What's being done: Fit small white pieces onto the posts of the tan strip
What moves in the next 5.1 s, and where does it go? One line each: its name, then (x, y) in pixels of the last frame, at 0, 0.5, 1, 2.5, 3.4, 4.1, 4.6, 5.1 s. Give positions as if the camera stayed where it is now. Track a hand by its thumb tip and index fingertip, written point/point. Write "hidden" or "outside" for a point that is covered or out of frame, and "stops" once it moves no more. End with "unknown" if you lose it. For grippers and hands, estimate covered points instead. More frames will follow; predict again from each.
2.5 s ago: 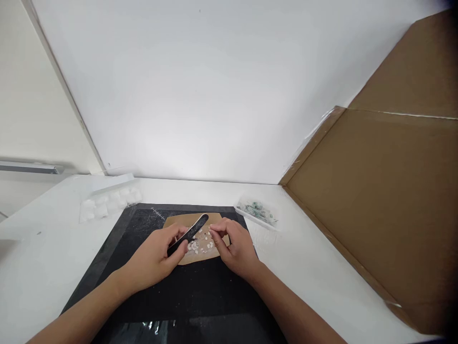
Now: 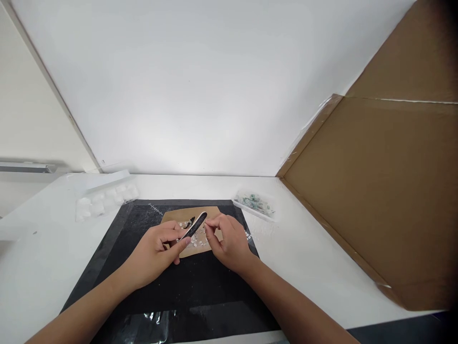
tiny pale craft piece: (205, 224) (203, 223) (202, 226) (198, 226) (199, 221) (194, 231) stops
left hand: (193, 238)/(190, 252) (192, 236)/(187, 254) (190, 237)/(178, 259) (189, 236)/(189, 252) (191, 238)/(188, 257) (189, 238)/(188, 256) (189, 237)/(188, 254) (188, 236)/(187, 252)
right hand: (207, 227)/(207, 228) (206, 227)/(206, 226) (203, 228)/(204, 230) (202, 227)/(202, 235) (201, 224)/(204, 235) stops

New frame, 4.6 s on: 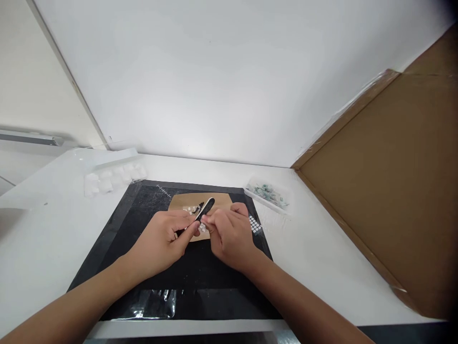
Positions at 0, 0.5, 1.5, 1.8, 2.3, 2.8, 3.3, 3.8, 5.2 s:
tiny pale craft piece: (203, 219) (202, 217) (205, 213) (217, 206) (214, 207) (215, 206) (214, 208) (208, 213) (219, 207)
left hand: (201, 222)/(199, 239) (200, 220)/(198, 237) (199, 219)/(198, 235) (201, 218)/(200, 231) (198, 217)/(207, 197) (200, 220)/(215, 212) (200, 220)/(216, 210) (200, 221)/(215, 213) (200, 223)/(209, 213)
right hand: (211, 212)/(214, 222) (210, 209)/(214, 219) (210, 209)/(214, 218) (220, 206)/(220, 211) (217, 209)/(217, 211) (217, 207)/(217, 212) (218, 208)/(218, 216) (213, 212)/(214, 219) (220, 209)/(221, 210)

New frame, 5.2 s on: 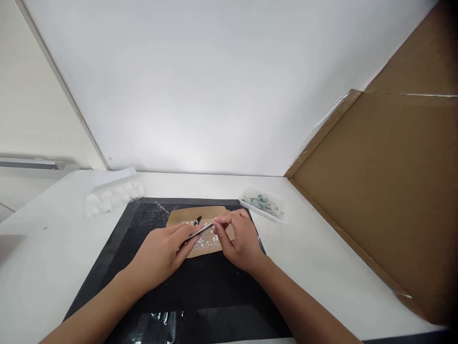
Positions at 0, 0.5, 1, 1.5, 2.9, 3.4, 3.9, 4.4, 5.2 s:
black nail file: (195, 234) (196, 230) (192, 227) (193, 226) (191, 224) (191, 224) (190, 224) (190, 224) (193, 230)
tiny pale craft piece: (214, 222) (223, 214) (218, 219) (227, 211) hidden hidden hidden hidden hidden
tiny pale craft piece: hidden hidden hidden hidden hidden hidden (272, 198) (255, 196) (212, 228)
left hand: (196, 239)/(205, 229) (191, 232)/(200, 229) (189, 231)/(199, 225) (190, 231)/(198, 225) (189, 229)/(196, 224) (189, 231)/(195, 225) (188, 230)/(193, 225) (187, 230)/(194, 224) (193, 234)/(199, 229)
right hand: (216, 224)/(217, 225) (225, 217)/(226, 217) (221, 222)/(220, 222) (232, 212)/(229, 211) (268, 199)/(265, 202) (268, 203)/(269, 207) (273, 198)/(274, 201) (257, 196)/(254, 196) (214, 230)/(214, 230)

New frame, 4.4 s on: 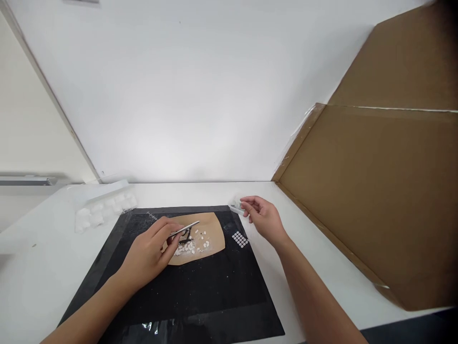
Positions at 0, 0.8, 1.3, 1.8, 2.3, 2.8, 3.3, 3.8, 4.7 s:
black nail file: (180, 230) (182, 237) (184, 238) stops
tiny pale craft piece: (241, 201) (200, 233) (200, 231) stops
left hand: (177, 236)/(184, 231) (182, 240)/(188, 235) (184, 240)/(192, 233) (187, 239)/(193, 234) (190, 243)/(194, 238) (189, 243)/(196, 236) (187, 242)/(195, 237) (186, 243)/(194, 240) (185, 241)/(192, 246)
right hand: (243, 201)/(241, 201) (201, 235)/(202, 235) (201, 233)/(200, 233) (203, 230)/(202, 230) (203, 231)/(202, 235) (203, 232)/(203, 237) stops

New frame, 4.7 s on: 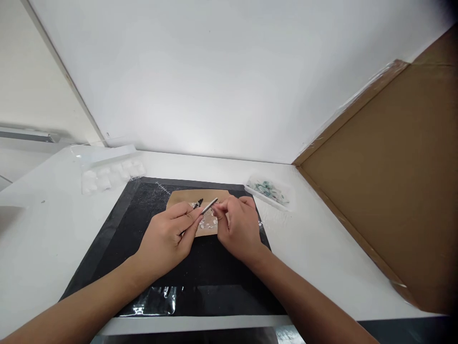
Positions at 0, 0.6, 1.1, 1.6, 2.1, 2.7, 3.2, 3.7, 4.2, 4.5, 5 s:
tiny pale craft piece: (214, 206) (208, 214) (220, 201) (225, 202) (229, 196) (278, 181) hidden hidden hidden hidden hidden
left hand: (199, 218)/(206, 224) (200, 219)/(213, 215) (199, 217)/(210, 208) (199, 216)/(208, 204) (200, 216)/(209, 207) (198, 215)/(206, 206) stops
right hand: (215, 210)/(218, 219) (215, 209)/(218, 218) (222, 202)/(224, 208) (227, 202)/(226, 205) (232, 198)/(232, 198) (282, 184)/(276, 180) (279, 184)/(274, 188) (269, 193)/(269, 197) (276, 190)/(278, 191) (281, 189)/(278, 186) (285, 185)/(273, 185)

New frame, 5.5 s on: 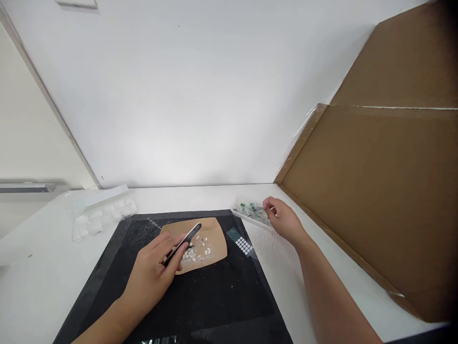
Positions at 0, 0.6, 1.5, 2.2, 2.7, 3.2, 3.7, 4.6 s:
tiny greenish craft piece: hidden hidden hidden hidden (252, 221) (257, 203) (216, 233) (205, 245)
right hand: (268, 210)/(265, 211) (265, 208)/(260, 204) (259, 203)/(258, 208) (252, 215)/(251, 218) (251, 219)/(255, 223) (255, 201)/(257, 209) (218, 228)/(214, 232) (207, 247)/(207, 245)

